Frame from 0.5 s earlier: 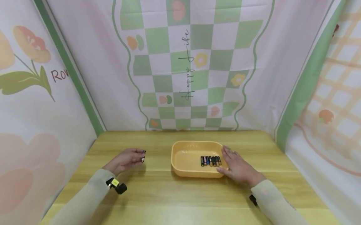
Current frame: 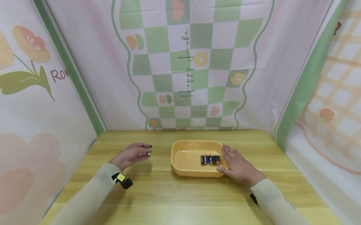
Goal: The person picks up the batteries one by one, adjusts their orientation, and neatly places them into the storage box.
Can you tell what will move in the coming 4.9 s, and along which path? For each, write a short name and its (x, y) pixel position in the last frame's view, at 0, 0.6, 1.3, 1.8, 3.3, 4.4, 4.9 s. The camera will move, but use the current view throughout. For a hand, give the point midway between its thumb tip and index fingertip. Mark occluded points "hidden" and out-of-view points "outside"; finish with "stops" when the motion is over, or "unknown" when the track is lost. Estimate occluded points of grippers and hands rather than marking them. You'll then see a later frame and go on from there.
black and silver battery: (150, 151) (162, 147) (170, 140) (177, 140) (189, 144) (194, 148) (197, 151)
left hand: (159, 149) (171, 145) (179, 138) (185, 137) (198, 142) (204, 146) (206, 149)

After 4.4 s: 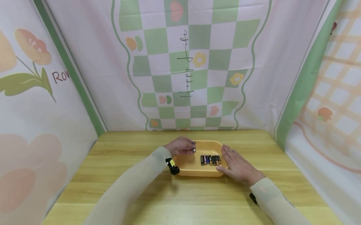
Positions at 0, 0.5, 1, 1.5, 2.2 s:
black and silver battery: (194, 148) (197, 151) (198, 157) (198, 161) (198, 161)
left hand: (203, 145) (206, 148) (206, 155) (207, 160) (206, 160)

